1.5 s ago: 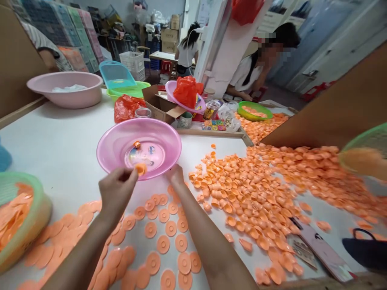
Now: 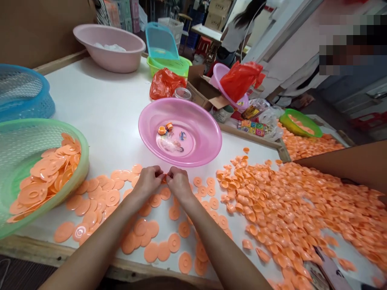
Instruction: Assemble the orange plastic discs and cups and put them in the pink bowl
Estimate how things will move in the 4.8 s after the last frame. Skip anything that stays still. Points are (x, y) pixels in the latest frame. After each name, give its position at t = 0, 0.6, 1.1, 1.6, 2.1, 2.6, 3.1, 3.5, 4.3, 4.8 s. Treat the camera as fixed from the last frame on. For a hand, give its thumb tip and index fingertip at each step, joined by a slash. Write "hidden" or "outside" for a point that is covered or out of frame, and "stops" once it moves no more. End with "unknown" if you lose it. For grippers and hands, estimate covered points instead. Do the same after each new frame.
orange plastic cup: (164, 177) (155, 150) (163, 126) (163, 126) (163, 126) (163, 126) (163, 126) (163, 126) (163, 126) hidden
orange plastic disc: (163, 179) (158, 153) (168, 129) hidden hidden hidden hidden hidden hidden hidden
orange plastic cup: hidden hidden (231, 173) (190, 184) (174, 175) (212, 130) (212, 130) (212, 130) (212, 130) hidden
orange plastic cup: hidden hidden hidden hidden hidden hidden (218, 170) (205, 173) (195, 172) (191, 129)
left hand: (163, 172)/(164, 176) (166, 153)/(162, 150) (180, 184)/(183, 181) (175, 181)/(177, 181) (168, 175)/(167, 178) (167, 174)/(166, 175) (192, 179)/(195, 177) (191, 178)/(193, 175) (193, 174)/(191, 176) (195, 141)/(193, 135)
right hand: (169, 173)/(167, 176) (225, 174)/(220, 168) (225, 169)/(224, 167) (181, 179)/(180, 182) (172, 174)/(171, 179) (193, 173)/(191, 177) (222, 168)/(220, 170) (208, 172)/(207, 173) (197, 174)/(194, 174) (233, 189)/(228, 189)

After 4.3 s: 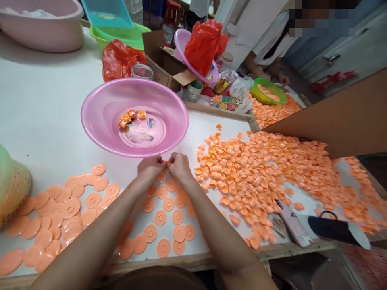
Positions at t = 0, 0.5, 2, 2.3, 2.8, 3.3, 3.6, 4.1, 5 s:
orange plastic cup: (166, 164) (137, 119) hidden hidden hidden hidden hidden hidden hidden
orange plastic cup: hidden hidden (156, 123) (125, 129) stops
orange plastic cup: hidden hidden hidden hidden (193, 167) (190, 168) (181, 166) (181, 166) (177, 141)
left hand: (163, 165)/(161, 168) (144, 132)/(143, 126) (166, 129)/(164, 127) (182, 170)/(185, 170) (174, 171)/(177, 165) (176, 168)/(178, 171) (180, 168)/(180, 169) (179, 168)/(180, 168) (175, 143)/(176, 146)
right hand: (169, 165)/(166, 165) (203, 172)/(199, 173) (206, 160)/(204, 157) (206, 160)/(203, 157) (196, 169)/(190, 165) (188, 162)/(189, 165) (180, 162)/(184, 164) (185, 165)/(181, 166) (207, 159)/(205, 159)

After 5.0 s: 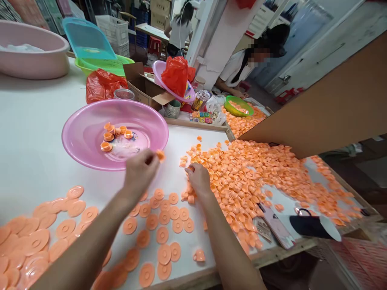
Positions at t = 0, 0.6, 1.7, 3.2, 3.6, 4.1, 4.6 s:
green mesh basket: hidden hidden hidden (189, 165) (184, 176) (165, 160) (198, 140)
orange plastic cup: (160, 155) (102, 142) hidden hidden hidden hidden hidden
orange plastic cup: hidden (170, 184) (165, 178) hidden hidden hidden hidden
left hand: (153, 158)/(155, 160) (159, 183)/(161, 186) (155, 174)/(158, 179) (99, 192)/(111, 190) (123, 186)/(139, 175) (87, 185)/(121, 173) (150, 215)/(149, 197)
right hand: (189, 170)/(187, 170) (170, 182)/(171, 184) (183, 180)/(181, 179) (163, 255)/(163, 241) (201, 202)/(199, 195) (187, 187)/(187, 175) (200, 180)/(193, 178)

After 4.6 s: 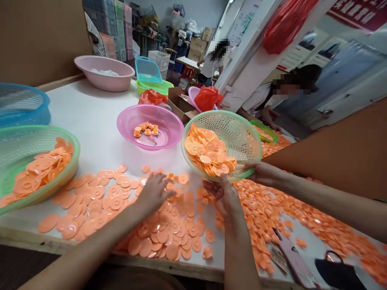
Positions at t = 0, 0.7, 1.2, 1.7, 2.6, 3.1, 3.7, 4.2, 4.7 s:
green mesh basket: (221, 147) (356, 211) stops
left hand: (176, 193)/(174, 183) (135, 197)/(138, 179) (153, 233)/(159, 203) (173, 181)/(176, 180) (172, 182)/(175, 185) (155, 170)/(158, 170) (163, 196)/(168, 189) (181, 189)/(181, 193) (179, 189)/(179, 194)
right hand: (219, 175)/(213, 175) (147, 237)/(159, 205) (170, 208)/(173, 192) (187, 189)/(183, 186) (178, 182)/(177, 185) (178, 171)/(181, 177) (203, 190)/(202, 192) (202, 197)/(201, 196) (209, 201)/(205, 196)

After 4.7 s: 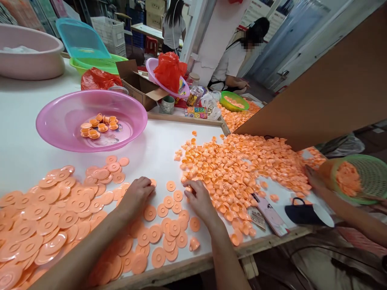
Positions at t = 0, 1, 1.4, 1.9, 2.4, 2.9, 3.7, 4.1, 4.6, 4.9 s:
orange plastic cup: hidden (158, 181) (154, 181) (154, 191) (154, 199) (125, 167) (95, 143) stops
orange plastic disc: hidden hidden hidden (154, 195) (153, 203) (124, 169) (95, 144) stops
orange plastic cup: hidden hidden hidden hidden hidden hidden (179, 184) (172, 182) (170, 183) (169, 183)
left hand: (153, 188)/(154, 194) (149, 177)/(153, 178) (149, 177)/(152, 180) (154, 195)/(155, 187) (151, 200)/(153, 193) (122, 170)/(120, 164) (169, 188)/(172, 186) (168, 183)/(171, 182) (166, 182)/(167, 186) (168, 185)/(172, 178)
right hand: (188, 191)/(183, 187) (155, 183)/(151, 186) (154, 184)/(149, 188) (158, 194)/(154, 186) (156, 201)/(153, 198) (168, 192)/(167, 187) (182, 185)/(180, 187) (176, 184)/(176, 185) (175, 184)/(172, 186) (174, 184)/(172, 186)

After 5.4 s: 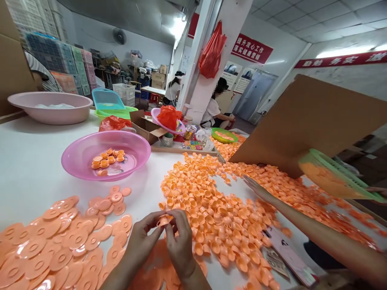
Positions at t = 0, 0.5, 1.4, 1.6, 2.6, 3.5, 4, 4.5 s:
orange plastic cup: (164, 220) (165, 229) hidden hidden hidden hidden hidden hidden
orange plastic disc: (165, 218) (165, 232) hidden hidden hidden hidden hidden hidden
left hand: (164, 224)/(167, 213) (165, 232)/(169, 221) (174, 230)/(176, 235) (168, 226)/(170, 229) (145, 230)/(151, 235) (153, 216)/(153, 220) (151, 209)/(149, 212) (160, 233)/(162, 231)
right hand: (170, 222)/(165, 214) (170, 228)/(167, 224) (184, 217)/(179, 214) (183, 216)/(179, 213) (163, 222)/(162, 224) (172, 214)/(170, 220) (170, 209)/(169, 208) (179, 224)/(175, 223)

